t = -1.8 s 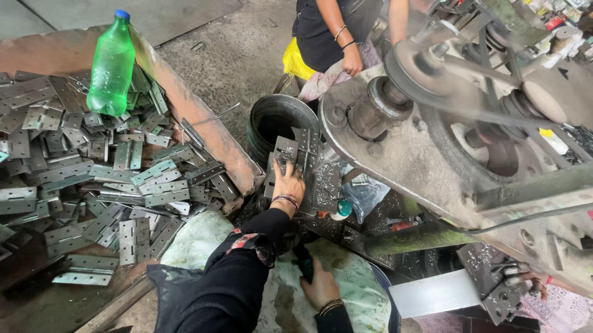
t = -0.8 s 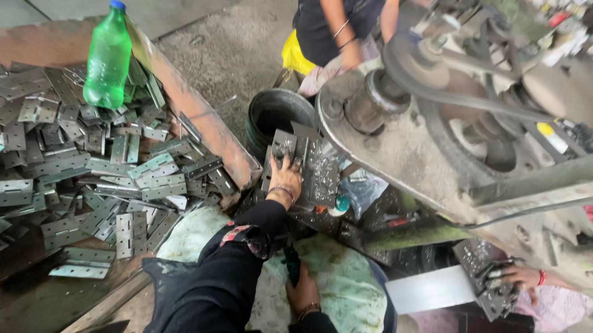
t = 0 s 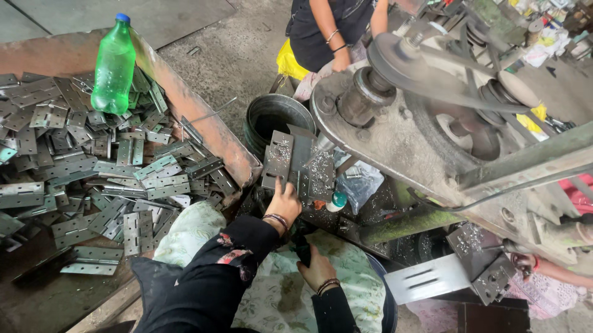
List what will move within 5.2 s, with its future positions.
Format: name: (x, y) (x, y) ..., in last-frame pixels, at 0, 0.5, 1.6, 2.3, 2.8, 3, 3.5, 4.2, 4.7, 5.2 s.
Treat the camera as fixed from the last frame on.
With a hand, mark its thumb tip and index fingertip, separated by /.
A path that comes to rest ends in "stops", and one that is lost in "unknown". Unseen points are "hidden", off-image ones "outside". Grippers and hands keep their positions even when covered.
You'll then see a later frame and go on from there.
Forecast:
steel butt hinge: (298, 183) (317, 188) (299, 173) (300, 165) (300, 162) (301, 162) (300, 159) (301, 153) (298, 155) hidden
machine lever with dark green grip: (303, 251) (308, 258) (303, 253) (297, 258) (302, 252) (295, 262) (303, 254) (299, 257) (304, 253) (305, 250)
left hand: (294, 207)/(292, 202) (303, 182)/(299, 177) (296, 194)/(294, 188) (298, 185)/(294, 180) (297, 184)/(294, 177) (297, 182)/(294, 176) (298, 190)/(294, 180) (299, 181)/(296, 172) (284, 173)/(282, 164) (208, 177)/(210, 169)
right hand: (299, 264)/(312, 244) (329, 206)/(332, 199) (301, 271)/(314, 247) (293, 276)/(306, 253) (298, 269)/(312, 252) (291, 273)/(306, 253) (301, 269)/(314, 250) (297, 271)/(311, 252) (301, 267)/(314, 247) (304, 263)/(317, 244)

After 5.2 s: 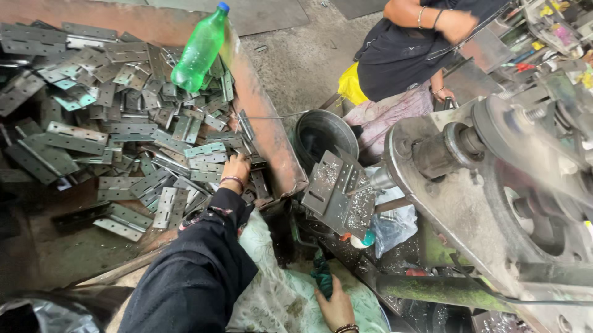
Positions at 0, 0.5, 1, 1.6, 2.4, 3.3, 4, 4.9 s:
steel butt hinge: (250, 162) (273, 173) (348, 181) (347, 177) (348, 178) (346, 165) (346, 179) (344, 174)
machine lever with dark green grip: (322, 277) (318, 275) (320, 277) (314, 281) (318, 280) (308, 273) (307, 282) (306, 277)
left hand: (244, 171)/(248, 163) (257, 166)/(255, 147) (322, 214)/(326, 202) (330, 214)/(328, 207) (333, 206)/(330, 200) (328, 208)/(328, 199) (334, 203)/(332, 197) (335, 196)/(333, 188)
right hand: (316, 289)/(333, 273) (311, 291)/(327, 275) (313, 291)/(331, 274) (306, 293)/(324, 276) (311, 297)/(329, 279) (300, 289)/(317, 276) stops

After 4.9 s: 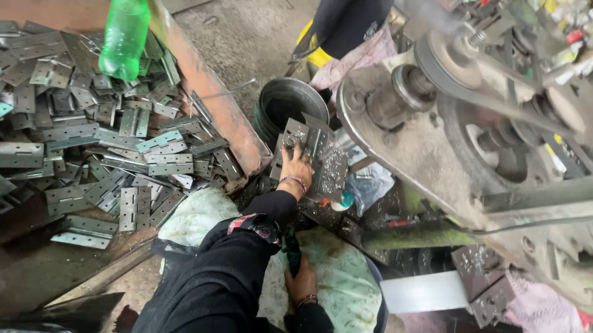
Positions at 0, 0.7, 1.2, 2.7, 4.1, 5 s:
steel butt hinge: (315, 146) (311, 185) (321, 187) (312, 159) (315, 151) hidden
machine lever with dark green grip: (293, 253) (304, 248) (309, 255) (292, 255) (304, 254) (310, 248)
left hand: (310, 170)/(307, 162) (300, 205)/(299, 193) (306, 182)/(307, 174) (307, 192)/(303, 183) (313, 179)/(308, 169) (201, 171)/(201, 164)
right hand: (288, 267)/(305, 253) (298, 263)/(315, 246) (324, 222)/(334, 214) (286, 272)/(303, 253) (299, 270)/(313, 253) (305, 260)/(319, 243)

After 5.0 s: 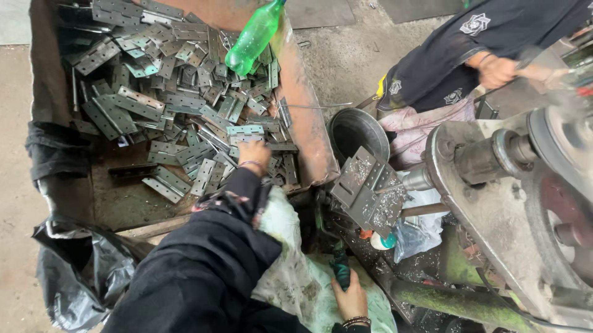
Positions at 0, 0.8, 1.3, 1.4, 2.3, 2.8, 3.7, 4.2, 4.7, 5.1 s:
steel butt hinge: hidden (307, 152) (377, 175) (379, 177) (377, 175) (377, 173) (375, 175) (375, 177) (376, 174) (364, 196)
machine lever with dark green grip: (341, 269) (338, 265) (340, 269) (340, 268) (335, 271) (331, 269) (325, 270) (334, 269) (321, 269) (335, 268)
left hand: (263, 163)/(264, 156) (302, 150)/(308, 134) (356, 207)/(359, 194) (351, 216)/(352, 203) (359, 210)/(357, 202) (357, 209)/(355, 201) (364, 198)/(362, 189) (358, 202)/(358, 192) (363, 196)/(364, 187) (348, 217)/(347, 211)
right hand: (332, 279)/(350, 268) (327, 275)/(343, 264) (329, 279)/(346, 267) (329, 278)/(347, 266) (323, 282)/(341, 270) (320, 283)/(337, 272) (315, 278)/(334, 269) (324, 279)/(341, 268) (313, 279)/(331, 270) (324, 276)/(340, 268)

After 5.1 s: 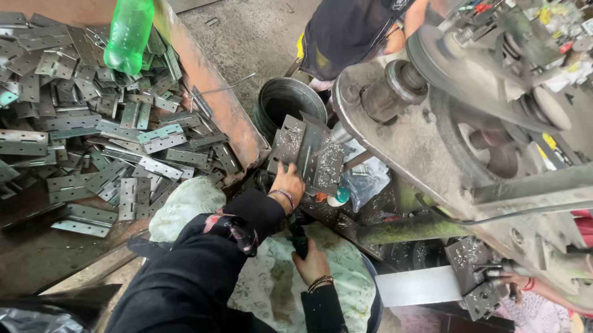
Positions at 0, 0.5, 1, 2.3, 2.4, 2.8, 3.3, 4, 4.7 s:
steel butt hinge: (307, 165) (305, 170) (336, 182) (310, 150) (310, 149) (311, 148) (313, 143) (313, 141) hidden
machine lever with dark green grip: (299, 241) (298, 240) (305, 253) (288, 251) (290, 247) (289, 249) (298, 248) (291, 250) (308, 240)
left hand: (297, 190)/(296, 184) (301, 193)/(299, 185) (314, 174)/(314, 166) (305, 179)/(304, 173) (304, 181)/(303, 173) (307, 173)/(306, 167) (308, 168)/(306, 161) (309, 172)/(305, 162) (214, 169)/(208, 155)
right hand: (293, 253)/(307, 240) (294, 248)/(305, 236) (339, 196)/(347, 191) (282, 263)/(299, 245) (283, 265)/(301, 246) (285, 263)/(302, 242) (292, 260)/(307, 243) (286, 262)/(302, 245) (304, 251)/(317, 236)

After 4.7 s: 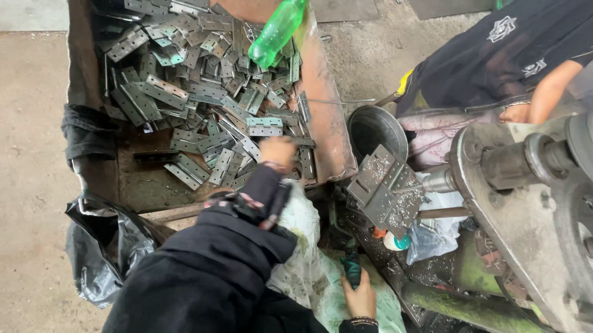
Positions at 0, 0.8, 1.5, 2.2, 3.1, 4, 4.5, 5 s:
steel butt hinge: hidden (270, 130) (390, 179) (390, 178) (395, 170) (394, 174) (394, 172) (391, 178)
machine lever with dark green grip: (352, 267) (345, 262) (345, 265) (346, 263) (339, 265) (332, 265) (331, 264) (342, 263)
left hand: (293, 164)/(293, 149) (272, 141)/(264, 116) (357, 227)/(360, 216) (366, 216)/(369, 209) (373, 203)/(372, 195) (376, 204)/(377, 193) (379, 197)/(378, 185) (371, 205)/(370, 196)
right hand: (344, 276)/(359, 267) (335, 272)/(352, 261) (333, 273)/(352, 262) (335, 273)/(352, 262) (328, 277)/(348, 267) (322, 276)/(341, 268) (320, 274)/(338, 265) (332, 274)/(349, 265)

